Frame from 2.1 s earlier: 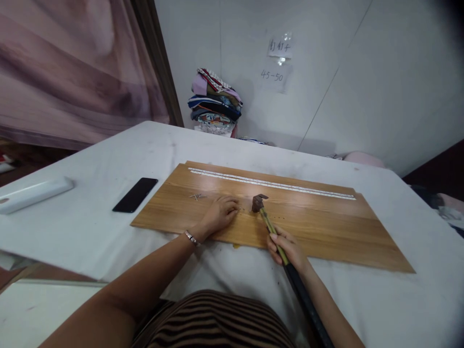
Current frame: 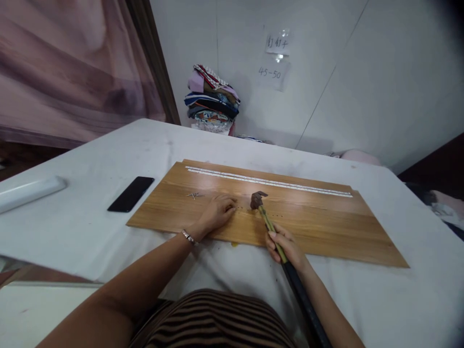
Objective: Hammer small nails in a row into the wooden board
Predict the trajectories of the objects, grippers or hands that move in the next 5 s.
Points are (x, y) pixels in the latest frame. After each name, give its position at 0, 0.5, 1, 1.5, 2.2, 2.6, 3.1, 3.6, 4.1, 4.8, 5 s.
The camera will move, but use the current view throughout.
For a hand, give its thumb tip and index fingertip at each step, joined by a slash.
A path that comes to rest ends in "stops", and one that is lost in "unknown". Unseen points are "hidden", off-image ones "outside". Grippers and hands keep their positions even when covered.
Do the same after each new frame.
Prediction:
right hand: (268, 231)/(267, 234) (267, 232)/(267, 236) (268, 232)/(267, 234) (268, 234)/(269, 239) (267, 231)/(266, 233) (268, 231)/(267, 232) (266, 232)/(261, 226) (267, 232)/(262, 227) (266, 232)/(261, 228) (266, 232)/(265, 232) (267, 232)/(266, 232)

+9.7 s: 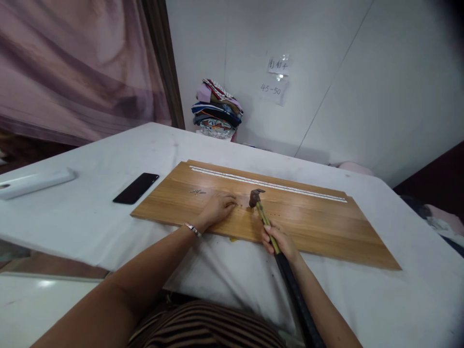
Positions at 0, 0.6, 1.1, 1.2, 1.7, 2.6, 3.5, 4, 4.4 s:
left hand: (234, 204)/(237, 206) (234, 204)/(238, 205) (235, 205)/(238, 205) (235, 204)/(238, 205) (235, 204)/(238, 205) (235, 205)/(238, 206) (204, 189)/(200, 191) (193, 193)/(193, 196) (193, 194)/(193, 197)

